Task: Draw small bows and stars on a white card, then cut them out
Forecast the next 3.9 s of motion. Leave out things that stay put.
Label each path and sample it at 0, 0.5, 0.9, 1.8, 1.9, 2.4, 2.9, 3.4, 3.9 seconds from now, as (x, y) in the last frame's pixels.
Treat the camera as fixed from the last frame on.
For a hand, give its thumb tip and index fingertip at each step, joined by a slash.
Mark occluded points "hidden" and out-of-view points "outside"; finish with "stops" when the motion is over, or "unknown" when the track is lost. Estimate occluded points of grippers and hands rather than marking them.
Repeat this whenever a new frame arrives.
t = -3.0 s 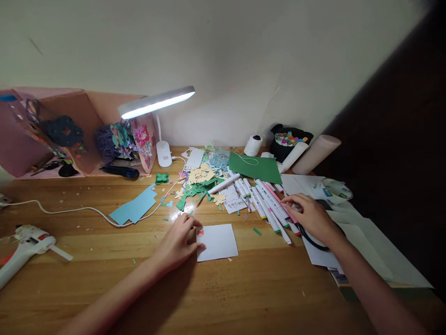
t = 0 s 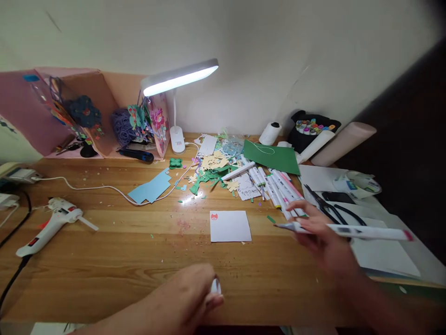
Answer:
white marker with magenta end: (345, 231) (251, 203) stops
left hand: (224, 293)/(225, 300) (235, 248)/(235, 233) stops
right hand: (293, 216)/(283, 215) (221, 202)/(231, 211) (224, 204)/(233, 214) (222, 206)/(231, 216) (222, 207)/(231, 216) (225, 205)/(233, 215) (224, 205)/(233, 215) (225, 205)/(234, 214) (227, 205)/(236, 213)

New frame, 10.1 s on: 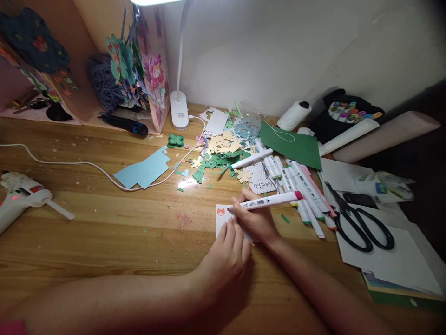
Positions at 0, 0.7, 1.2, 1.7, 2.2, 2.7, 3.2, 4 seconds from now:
white marker with magenta end: (266, 202) (265, 202) (265, 202) (281, 209) (270, 200) stops

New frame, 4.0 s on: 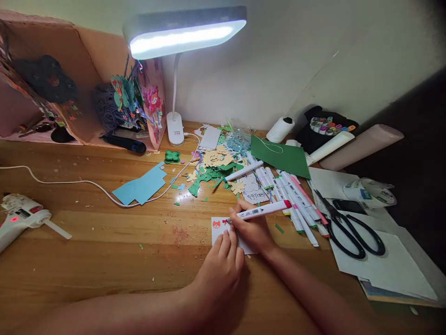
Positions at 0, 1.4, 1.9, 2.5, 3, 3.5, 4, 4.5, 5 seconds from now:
white marker with magenta end: (261, 211) (275, 228) (270, 218) (267, 218) (268, 217) (268, 217) (268, 216) (269, 216) (276, 215)
left hand: (242, 265)/(238, 246) (236, 260)/(235, 248) (237, 260)/(236, 248) (237, 262)/(235, 251) (239, 262)/(236, 249) (238, 266)/(236, 254) (238, 263)/(237, 251) (237, 266)/(236, 254) (236, 264)/(235, 255)
right hand: (229, 211)/(239, 221) (238, 212)/(243, 213) (237, 208)/(247, 220) (237, 209)/(246, 220) (235, 211)/(245, 221) (235, 212)/(246, 221) (237, 211)/(247, 220) (236, 210)/(245, 220) (242, 208)/(252, 219)

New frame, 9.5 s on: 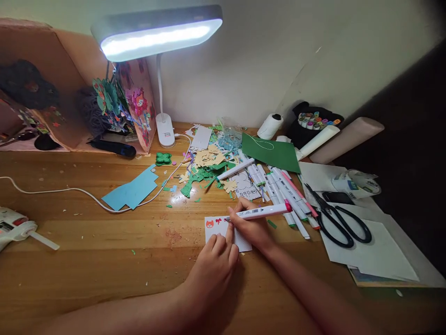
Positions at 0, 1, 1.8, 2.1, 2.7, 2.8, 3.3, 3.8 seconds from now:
white marker with magenta end: (260, 212) (261, 213) (259, 213) (261, 213) (261, 213) (263, 213) (272, 218) (264, 212)
left hand: (232, 265)/(231, 257) (233, 265)/(232, 251) (239, 274)/(231, 257) (237, 269)/(231, 255) (236, 268)/(231, 257) (235, 266)/(232, 258) (235, 265)/(233, 254) (233, 262)/(231, 253)
right hand: (228, 210)/(237, 219) (229, 210)/(239, 219) (229, 210)/(238, 219) (230, 209)/(240, 218) (230, 210)/(240, 219) (231, 209)/(241, 219) (231, 205)/(239, 209) (230, 208)/(240, 220)

